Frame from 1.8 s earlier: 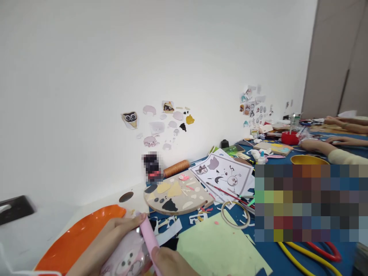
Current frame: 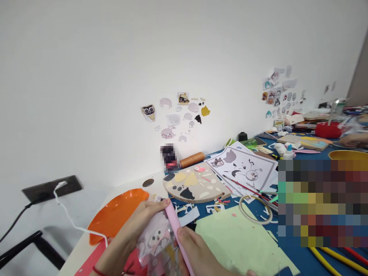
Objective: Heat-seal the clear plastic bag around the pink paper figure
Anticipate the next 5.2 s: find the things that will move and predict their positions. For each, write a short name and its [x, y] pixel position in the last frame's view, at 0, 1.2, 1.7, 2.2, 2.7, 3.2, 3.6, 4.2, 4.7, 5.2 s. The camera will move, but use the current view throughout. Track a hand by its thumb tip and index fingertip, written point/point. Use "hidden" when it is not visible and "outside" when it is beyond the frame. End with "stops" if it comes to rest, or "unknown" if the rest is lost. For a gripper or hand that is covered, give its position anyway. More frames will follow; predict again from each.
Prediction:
pink handheld heat sealer: [181, 238] [182, 242] [180, 236] [182, 238] [180, 232] [183, 234] [183, 238] [183, 242] [183, 244] [189, 231]
pink paper figure in clear bag: [155, 236] [155, 239] [156, 237] [158, 238] [157, 235] [160, 236] [159, 240] [158, 241] [158, 242] [165, 219]
left hand: [172, 197]/[168, 218] [172, 198]/[166, 216] [173, 198]/[169, 215] [172, 195]/[172, 214] [173, 192]/[175, 212] [175, 195]/[176, 214] [174, 199]/[173, 218] [173, 200]/[171, 216] [173, 201]/[168, 218] [164, 187]/[169, 198]
right hand: [173, 222]/[174, 247] [176, 220]/[172, 251] [173, 220]/[176, 251] [174, 221]/[177, 247] [178, 221]/[176, 245] [185, 224]/[178, 246] [183, 227]/[176, 252] [180, 228]/[179, 261] [179, 230]/[175, 259] [188, 213]/[181, 238]

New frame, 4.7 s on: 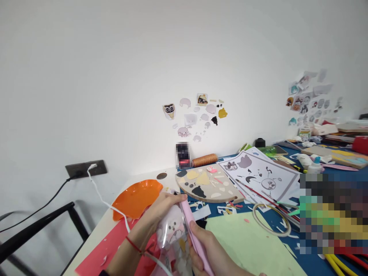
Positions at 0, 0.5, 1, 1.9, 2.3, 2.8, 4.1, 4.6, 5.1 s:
pink handheld heat sealer: [195, 235] [200, 224] [204, 219] [204, 219] [204, 220] [204, 222] [204, 230] [217, 243] [217, 243]
pink paper figure in clear bag: [172, 228] [180, 208] [186, 198] [181, 193] [183, 197] [184, 198] [173, 185] [177, 191] [177, 191]
left hand: [188, 193]/[182, 209] [181, 179]/[183, 190] [194, 190]/[191, 192] [186, 184]/[182, 179] [189, 186]/[185, 183] [192, 188]/[188, 185] [177, 182]/[177, 178] [182, 183]/[184, 180] [181, 184]/[182, 182]
right hand: [191, 222]/[188, 245] [200, 207]/[194, 228] [205, 201]/[192, 219] [204, 198]/[190, 213] [202, 199]/[194, 222] [201, 199]/[195, 219] [204, 209]/[198, 229] [230, 259]/outside [297, 194]/[295, 197]

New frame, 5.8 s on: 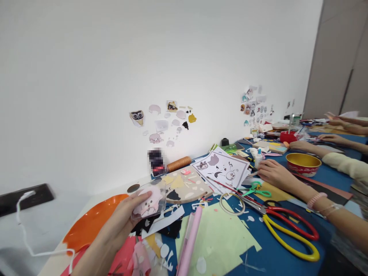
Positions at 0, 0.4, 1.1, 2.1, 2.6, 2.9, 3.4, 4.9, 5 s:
cream bear charm with blue spot: hidden [242, 188] [228, 244] [212, 194] [208, 193] [207, 191] [208, 188] [212, 214] [212, 215]
right hand: [259, 174]/[257, 178] [266, 203]/[253, 206] [218, 241]/[217, 228] [210, 182]/[211, 184] [211, 184]/[210, 179] [210, 186]/[209, 177] [213, 183]/[210, 176] [210, 206]/[208, 206] [210, 206]/[209, 206]

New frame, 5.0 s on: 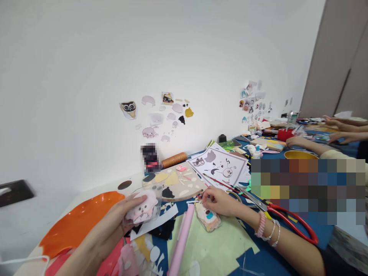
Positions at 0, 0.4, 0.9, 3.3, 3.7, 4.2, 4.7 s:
left hand: [151, 196]/[151, 190] [153, 197]/[152, 191] [154, 197]/[152, 191] [156, 197]/[156, 195] [155, 197]/[155, 196] [156, 197]/[155, 196] [154, 197]/[154, 193]
right hand: [206, 205]/[204, 205] [204, 204]/[203, 207] [205, 199]/[204, 203] [205, 185]/[207, 188] [203, 192]/[204, 194] [200, 205]/[196, 210] [199, 200]/[192, 203]

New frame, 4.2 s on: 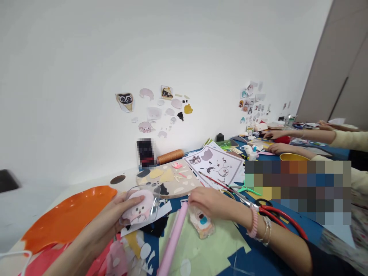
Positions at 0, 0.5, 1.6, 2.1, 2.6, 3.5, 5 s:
pink handheld heat sealer: [174, 238] [174, 238] [174, 238] [174, 238] [174, 238] [174, 238] [160, 199]
pink paper figure in clear bag: [139, 206] [137, 205] [134, 204] [134, 205] [133, 205] [132, 203] [125, 191]
cream bear charm with blue spot: [201, 219] [200, 215] [199, 217] [200, 208] [205, 194] [197, 219] [198, 216]
left hand: [148, 194]/[148, 193] [147, 194]/[147, 189] [141, 192]/[141, 188] [141, 193]/[143, 190] [143, 193]/[142, 190] [140, 193]/[141, 189] [125, 183]/[124, 179]
right hand: [194, 203]/[189, 208] [193, 198]/[186, 201] [195, 237]/[215, 234] [206, 215]/[199, 204] [211, 189]/[208, 188] [190, 241]/[194, 243] [159, 192]/[153, 204]

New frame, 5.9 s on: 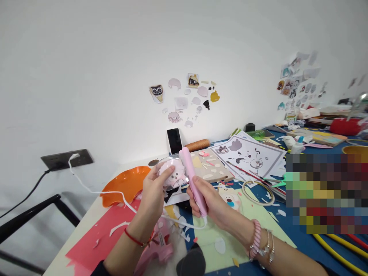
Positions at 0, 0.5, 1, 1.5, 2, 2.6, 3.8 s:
pink handheld heat sealer: [193, 182] [196, 183] [197, 191] [191, 201] [190, 205] [190, 207] [190, 202]
pink paper figure in clear bag: [173, 175] [176, 175] [176, 180] [169, 194] [166, 200] [165, 202] [167, 200]
left hand: [176, 165]/[172, 162] [179, 168]/[174, 164] [171, 166]/[177, 167] [177, 168]/[175, 179] [178, 171]/[176, 187] [180, 172]/[179, 189] [177, 168]/[178, 182]
right hand: [192, 176]/[192, 190] [193, 176]/[191, 187] [193, 179]/[191, 193] [183, 188]/[185, 204] [181, 193]/[184, 206] [181, 197]/[184, 208] [184, 192]/[185, 205]

